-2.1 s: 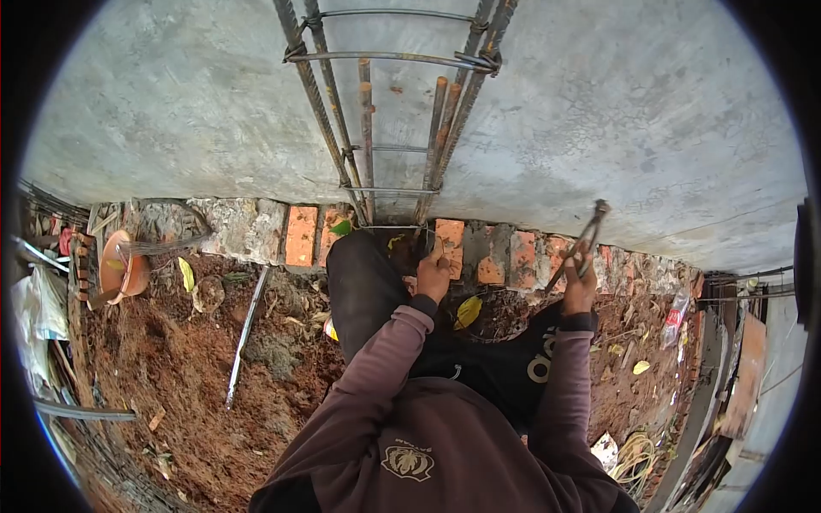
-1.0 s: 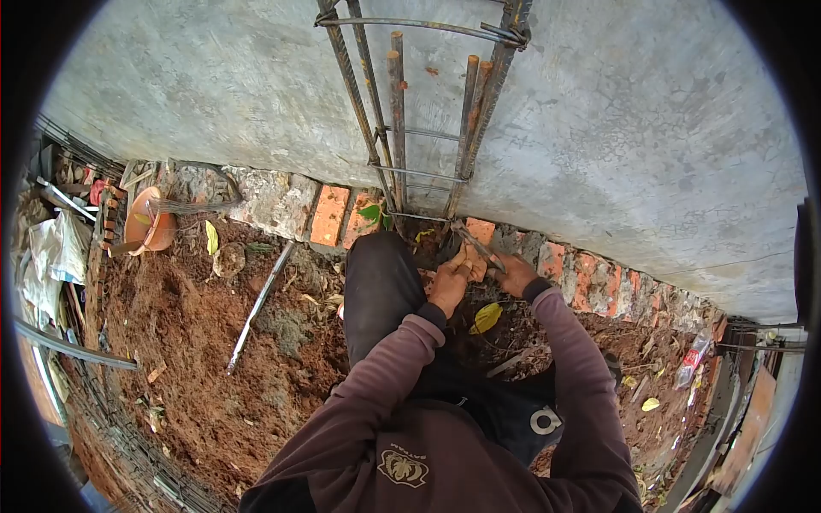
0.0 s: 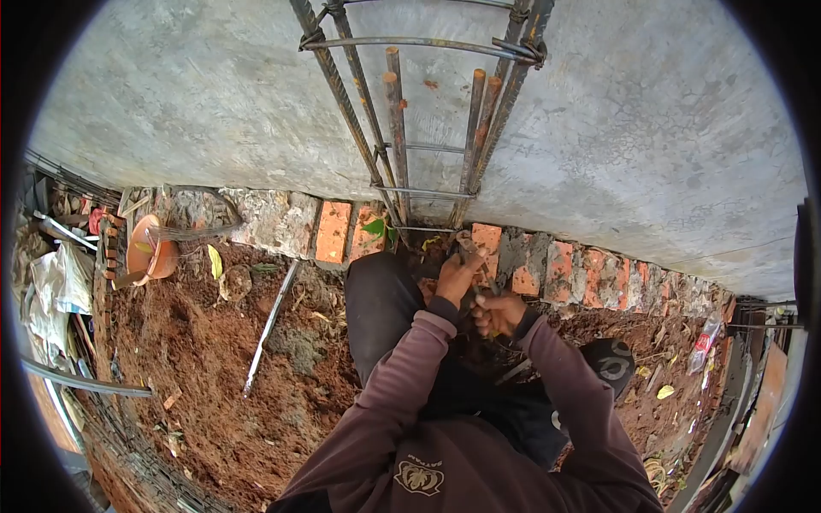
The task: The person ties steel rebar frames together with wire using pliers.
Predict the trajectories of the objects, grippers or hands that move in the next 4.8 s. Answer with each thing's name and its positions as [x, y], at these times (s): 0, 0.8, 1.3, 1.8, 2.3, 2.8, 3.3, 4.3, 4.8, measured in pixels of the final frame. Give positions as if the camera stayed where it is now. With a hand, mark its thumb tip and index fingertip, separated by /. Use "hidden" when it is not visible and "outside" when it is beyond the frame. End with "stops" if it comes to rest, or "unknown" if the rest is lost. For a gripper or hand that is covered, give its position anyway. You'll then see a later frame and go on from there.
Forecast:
steel pincer pliers: [475, 276] [438, 292] [465, 297] [469, 270] [465, 297] [465, 295] [481, 278] [474, 268] [476, 280]
right hand: [478, 296]/[473, 304] [436, 293]/[431, 300] [463, 308]/[465, 310] [475, 306]/[491, 294] [461, 302]/[453, 311] [463, 305]/[459, 311] [483, 306]/[477, 310] [477, 310]/[492, 297] [477, 309]/[472, 309]

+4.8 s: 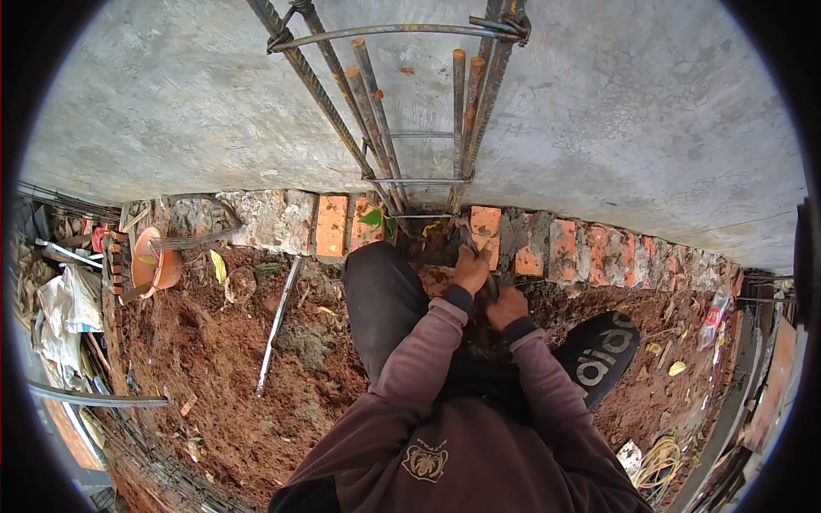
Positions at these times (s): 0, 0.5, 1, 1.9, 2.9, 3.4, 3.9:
steel pincer pliers: [480, 263] [474, 242] [491, 288] [565, 253] [580, 259] stops
short piece of tie wire: hidden hidden hidden hidden [599, 243] [500, 228] [439, 245]
left hand: [482, 238]/[477, 245] [488, 238]/[486, 241] [475, 235]/[496, 245] [480, 245]/[498, 261] [588, 261]/[586, 255] [463, 252]/[483, 267] [378, 269]/[394, 266]
right hand: [479, 294]/[475, 295] [491, 287]/[503, 272] [502, 300]/[481, 305] [579, 266]/[576, 242] [617, 239]/[610, 242] [528, 201]/[517, 206] [475, 235]/[464, 235]

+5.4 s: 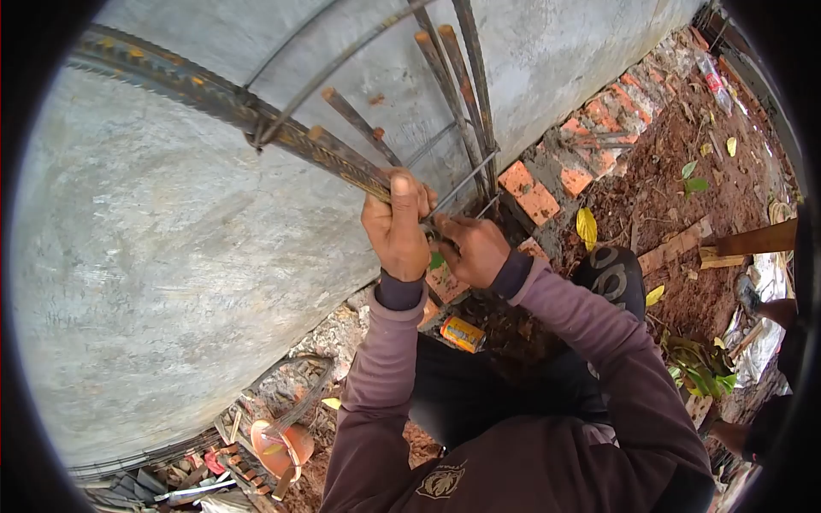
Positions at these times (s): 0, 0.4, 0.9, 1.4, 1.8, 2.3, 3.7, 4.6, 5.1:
short piece of tie wire: [434, 224] [483, 253] [459, 241] [451, 239] [458, 238] [456, 236] [458, 250] [453, 247] [433, 245]
left hand: [399, 176]/[416, 177] [418, 167]/[425, 185] [428, 173]/[416, 165] [431, 249]/[433, 239] [435, 236]/[442, 230] [433, 233]/[441, 238] [443, 241]/[453, 226] [441, 239]/[451, 226] [435, 242]/[448, 230]
right hand: [445, 245]/[438, 213] [498, 257]/[494, 243] [465, 231]/[465, 230] [465, 233]/[460, 228] [469, 230]/[462, 226] [468, 233]/[462, 230] [483, 267]/[472, 266] [473, 271]/[461, 255] [428, 257]/[423, 262]

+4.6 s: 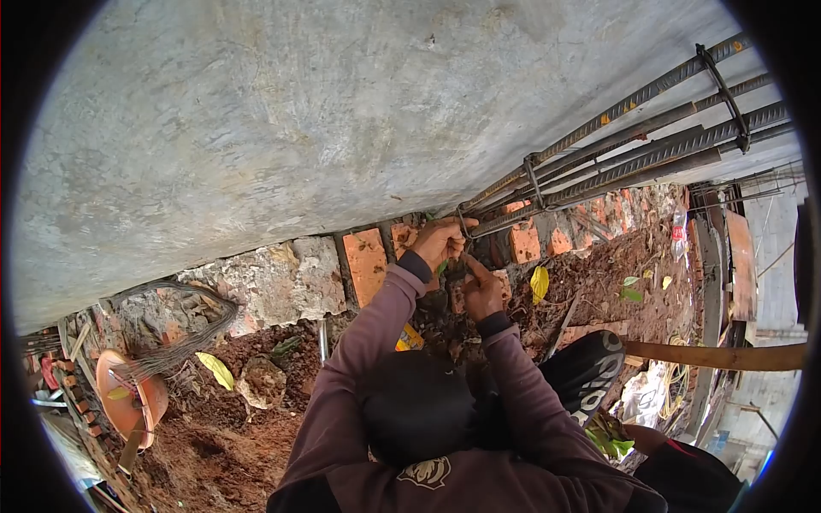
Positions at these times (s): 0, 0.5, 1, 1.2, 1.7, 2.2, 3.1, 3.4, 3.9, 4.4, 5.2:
short piece of tie wire: [466, 244] [462, 231] [462, 229] [489, 225] [483, 225] [470, 242] [464, 241] [466, 237] [467, 237] [472, 241] [459, 229]
left hand: [459, 230]/[475, 223] [456, 230]/[472, 225] [471, 229]/[471, 234] [473, 218]/[471, 230] [468, 218]/[466, 222] [464, 233]/[463, 235] [453, 237]/[450, 238] [456, 238]/[457, 235] [467, 243]/[468, 237] [472, 257]/[474, 246] [469, 242]/[464, 226]
right hand: [474, 277]/[467, 255] [465, 242]/[452, 244] [481, 245]/[468, 231] [515, 229]/[505, 223] [499, 220]/[498, 217] [476, 251]/[476, 252] [476, 246]/[468, 255] [470, 248]/[458, 248] [458, 246]/[454, 242] [452, 246]/[453, 243] [470, 242]/[450, 232]

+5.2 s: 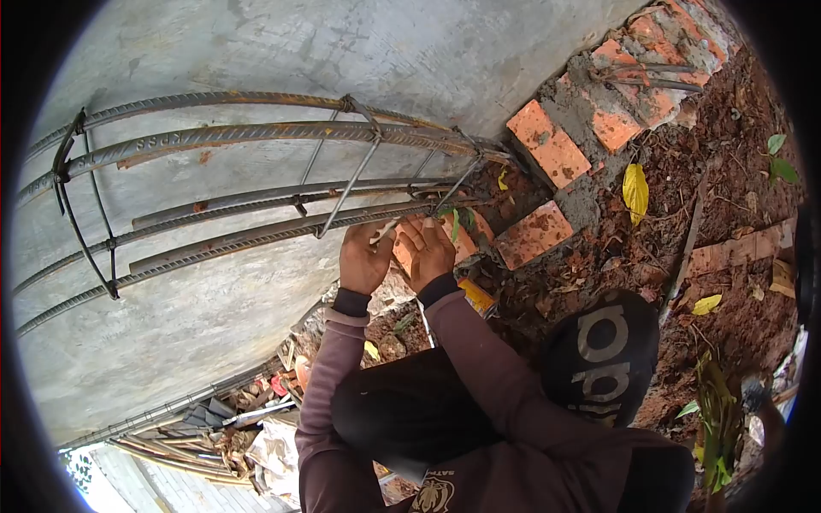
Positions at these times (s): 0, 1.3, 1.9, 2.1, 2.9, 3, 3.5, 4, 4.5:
short piece of tie wire: [399, 221] [423, 225] [409, 225] [429, 215] hidden hidden hidden hidden hidden
left hand: [394, 237]/[391, 221] [409, 243]/[410, 239] [373, 266]/[377, 250] [237, 282]/[238, 235] [208, 241]/[241, 236] [214, 242]/[242, 234] [220, 252]/[239, 239] [222, 252]/[249, 231] [240, 242]/[271, 227]
right hand: [429, 220]/[420, 214] [424, 224]/[425, 231] [422, 222]/[428, 225] [429, 222]/[425, 224] [334, 236]/[331, 239] [336, 236]/[333, 239] [333, 236]/[331, 239] [331, 233]/[340, 225] [375, 231]/[383, 209]

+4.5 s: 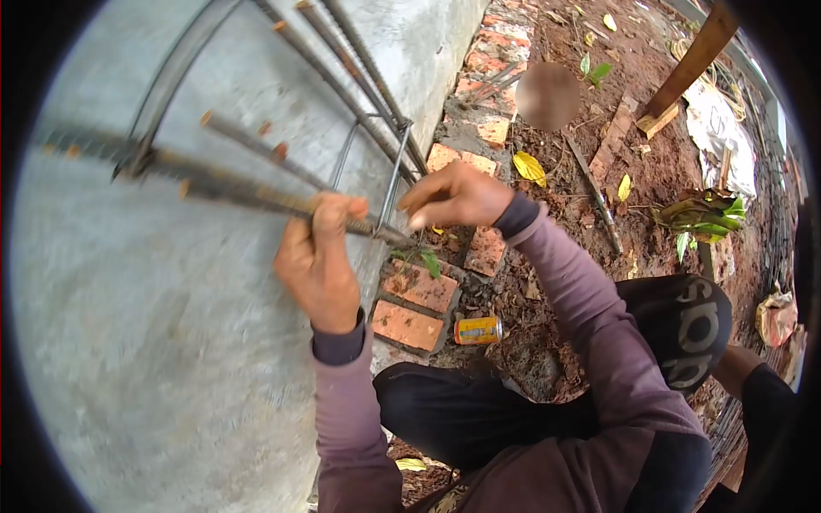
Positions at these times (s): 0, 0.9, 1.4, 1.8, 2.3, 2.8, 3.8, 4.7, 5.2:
steel pincer pliers: [494, 85] [525, 125] [453, 299] [435, 293] [429, 290] [424, 297] [411, 310] [448, 222] [431, 304]
left hand: [322, 204]/[342, 202] [317, 217]/[341, 224] [338, 197]/[347, 198] [339, 200]/[349, 197] stops
right hand: [418, 211]/[412, 199] [526, 131]/[525, 130] [452, 321]/[451, 313] [451, 324]/[449, 281] [443, 320]/[451, 277] [427, 317]/[432, 314] [407, 327]/[415, 326] [476, 206]/[463, 196] [442, 314]/[440, 315]

